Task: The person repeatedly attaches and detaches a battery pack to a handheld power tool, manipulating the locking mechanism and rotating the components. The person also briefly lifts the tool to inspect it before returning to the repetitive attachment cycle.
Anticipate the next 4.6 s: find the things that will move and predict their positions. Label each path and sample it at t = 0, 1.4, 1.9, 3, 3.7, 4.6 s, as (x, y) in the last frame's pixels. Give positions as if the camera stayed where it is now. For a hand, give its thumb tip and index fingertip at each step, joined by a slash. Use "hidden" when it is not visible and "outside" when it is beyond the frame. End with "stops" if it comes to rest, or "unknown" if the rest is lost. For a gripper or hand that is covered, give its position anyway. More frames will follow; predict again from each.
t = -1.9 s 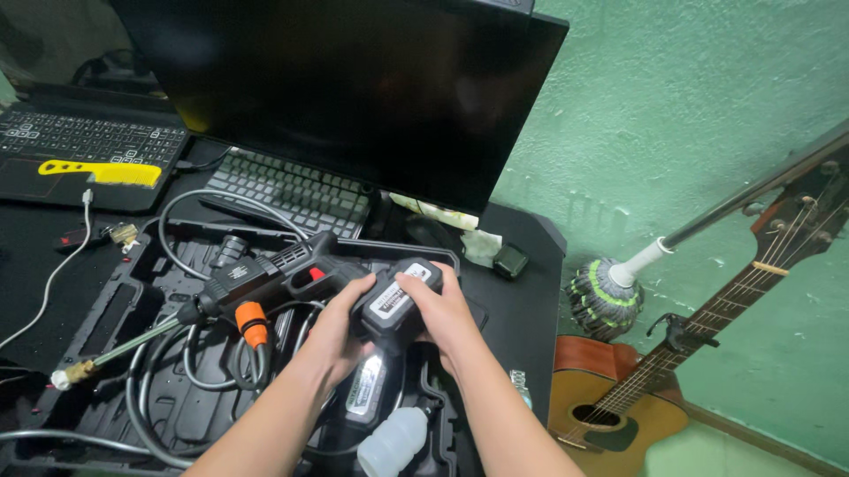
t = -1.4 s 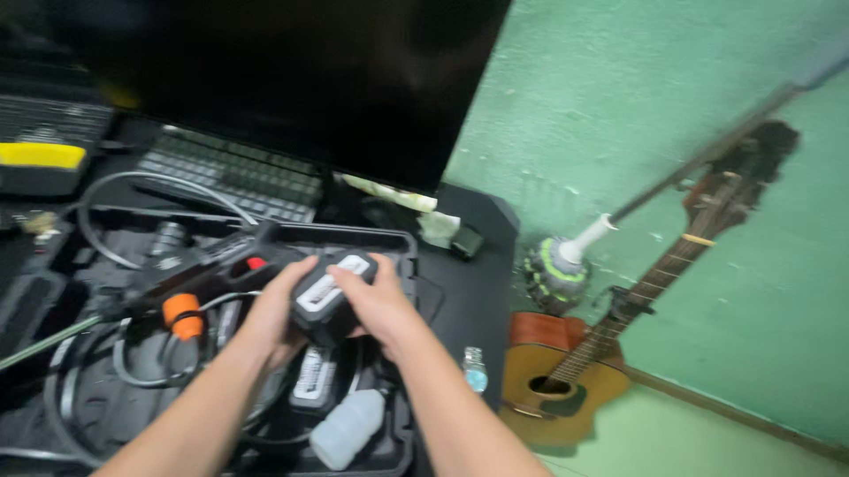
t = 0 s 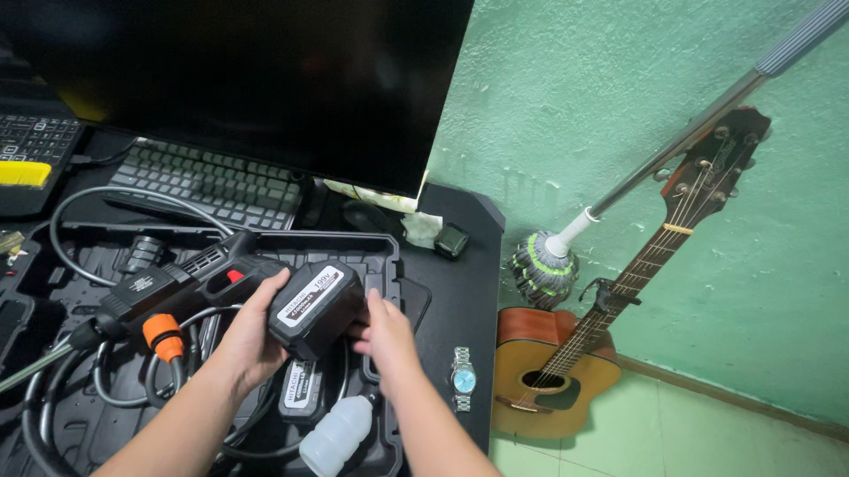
black battery pack with white label: (316, 309) (341, 285) stops
black battery pack with white label: (304, 387) (337, 356) (341, 348) (307, 354) (322, 350) (328, 360)
left hand: (283, 273)/(311, 283) (289, 301)/(279, 304) (321, 329)/(317, 309) (265, 313)/(327, 325) (292, 311)/(326, 321) (290, 313)/(331, 330)
right hand: (373, 296)/(361, 302) (373, 340)/(347, 314) (368, 325)/(361, 297) (310, 366)/(343, 298) (314, 345)/(344, 293) (366, 321)/(336, 334)

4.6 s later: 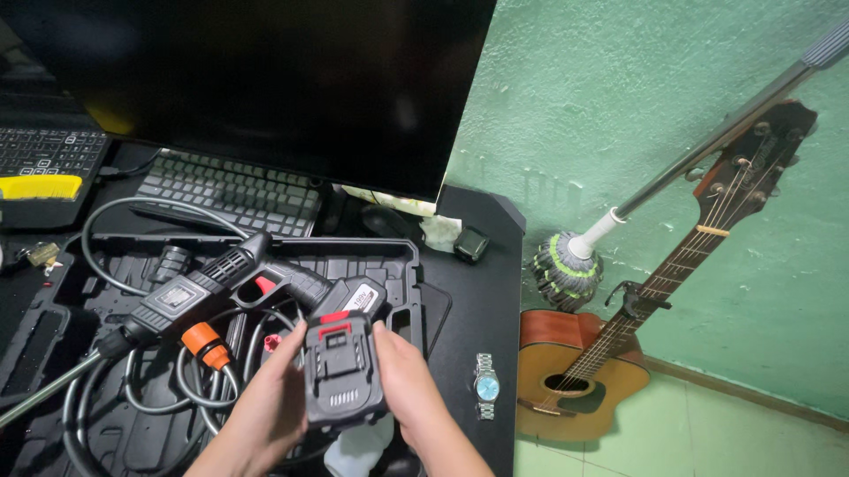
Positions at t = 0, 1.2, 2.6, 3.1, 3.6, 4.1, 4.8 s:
black battery pack with white label: (356, 297) (349, 310) (325, 307) (322, 308) (326, 308) (325, 301) (322, 301)
black battery pack with white label: (342, 368) (319, 394) stops
black cordless pressure washer gun: (195, 290) (197, 292) (182, 295) stops
left hand: (304, 322)/(345, 338) (301, 306)/(281, 307) (296, 275)/(322, 285) (285, 286)/(302, 290) (315, 355)/(285, 286) (316, 352)/(296, 300) (292, 269)/(312, 273)
right hand: (380, 328)/(350, 341) (332, 312)/(390, 278) (360, 234)/(352, 266) (367, 237)/(353, 268) (360, 235)/(351, 263) (377, 236)/(359, 261) (373, 230)/(355, 257)

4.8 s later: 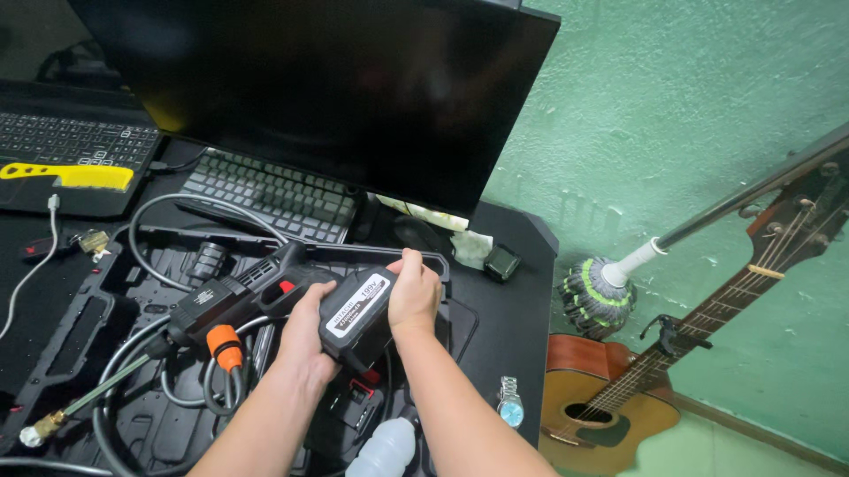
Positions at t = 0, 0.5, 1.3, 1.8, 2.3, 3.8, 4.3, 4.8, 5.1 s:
black battery pack with white label: (359, 315) (360, 315) (387, 282) (391, 327) (381, 325) (397, 316) stops
black battery pack with white label: (350, 415) (350, 415) (350, 415) (350, 415) (350, 415) (362, 408) (329, 388) (318, 396) (309, 353)
left hand: (330, 280)/(348, 285) (325, 280)/(336, 288) (324, 277)/(334, 290) (320, 291)/(332, 301) (312, 302)/(325, 319) (345, 385)/(350, 353) (287, 361)/(312, 348) (279, 369)/(315, 340) (287, 336)/(304, 293)
right hand: (412, 248)/(391, 272) (413, 250)/(390, 274) (434, 215)/(411, 241) (425, 245)/(420, 280) (389, 301)/(410, 280) (391, 363)/(370, 346) (369, 363)/(349, 343) (372, 354)/(327, 357) (348, 346)/(339, 332)

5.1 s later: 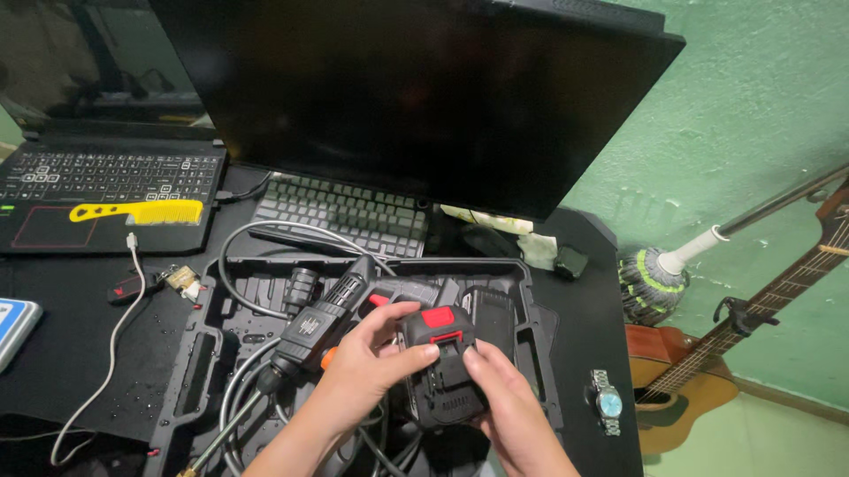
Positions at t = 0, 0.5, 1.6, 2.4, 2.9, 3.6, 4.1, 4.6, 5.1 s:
black battery pack with white label: (443, 367) (453, 370) (424, 333) (429, 361) (409, 382) (435, 383) (436, 385) (434, 390) (431, 406)
left hand: (430, 352)/(420, 308) (414, 339)/(441, 327) (377, 312)/(392, 314) (397, 332)/(403, 320) (397, 350)/(410, 345) (409, 339)/(427, 332) (422, 363)/(417, 337) (430, 369)/(420, 339) (420, 360)/(422, 362)
right hand: (473, 356)/(452, 342) (492, 341)/(435, 353) (461, 318)/(430, 338) (452, 349)/(430, 357) (450, 360)/(420, 381) (471, 360)/(444, 371) (463, 371)/(441, 368) (458, 375)/(440, 370) (425, 412)/(426, 384)

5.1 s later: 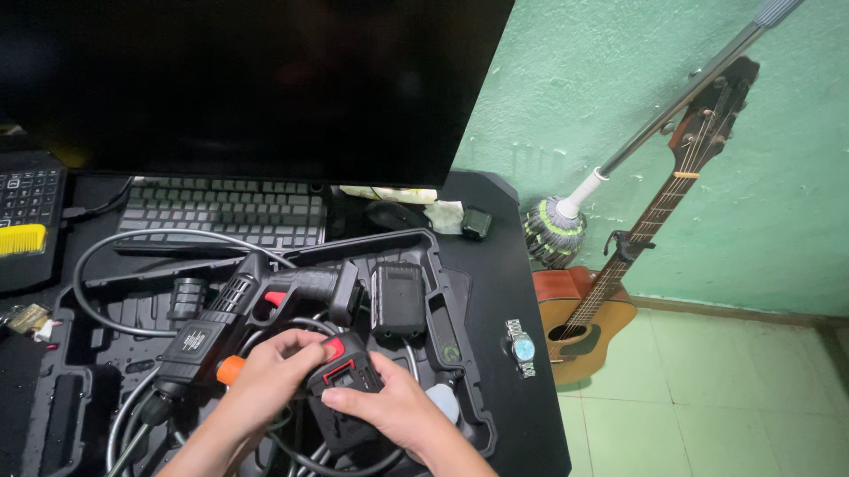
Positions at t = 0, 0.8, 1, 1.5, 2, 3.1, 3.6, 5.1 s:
black battery pack with white label: (399, 298) (399, 298) (399, 298) (399, 298) (399, 298) (391, 288) (402, 344) (379, 356)
black battery pack with white label: (345, 388) (346, 391) (346, 391) (355, 371) (357, 370) (333, 359) (310, 370) (299, 400)
left hand: (328, 345)/(334, 347) (326, 351)/(341, 364) (328, 351)/(339, 364) (332, 330)/(346, 343) (337, 325)/(350, 342) (295, 322)/(323, 333) (270, 327)/(300, 333) (289, 333)/(329, 329)
right hand: (331, 396)/(336, 367) (337, 403)/(339, 359) (336, 403)/(339, 358) (343, 379)/(350, 337) (342, 372)/(347, 340) (387, 314)/(400, 275) (451, 327)/(411, 329) (398, 307)/(391, 314)

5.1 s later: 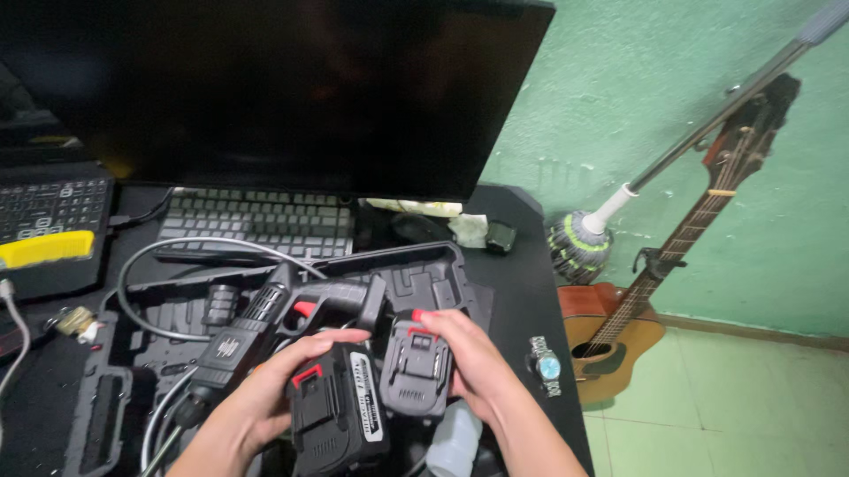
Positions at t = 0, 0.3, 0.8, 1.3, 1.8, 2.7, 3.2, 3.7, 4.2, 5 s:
black battery pack with white label: (417, 367) (428, 338) (416, 328) (425, 319) (435, 346) (424, 347) (422, 348) (423, 348) (431, 307) (414, 296)
black battery pack with white label: (336, 407) (370, 410) (412, 388) stops
left hand: (327, 341)/(364, 337) (371, 359)/(368, 346) (388, 331)/(388, 324) (390, 291)/(374, 283) (409, 328)/(401, 311) (413, 360)/(398, 320) (411, 356)/(397, 320) (407, 331)/(401, 314) (391, 285)/(420, 319) (358, 269)/(378, 283)
right hand: (432, 318)/(424, 324) (452, 289)/(439, 289) (447, 286)/(436, 287) (467, 301)/(442, 310) (479, 326)/(451, 317) (475, 337)/(435, 358) (473, 334)/(428, 361) (475, 335)/(433, 346) (456, 309)/(451, 277) (419, 271)/(420, 259)

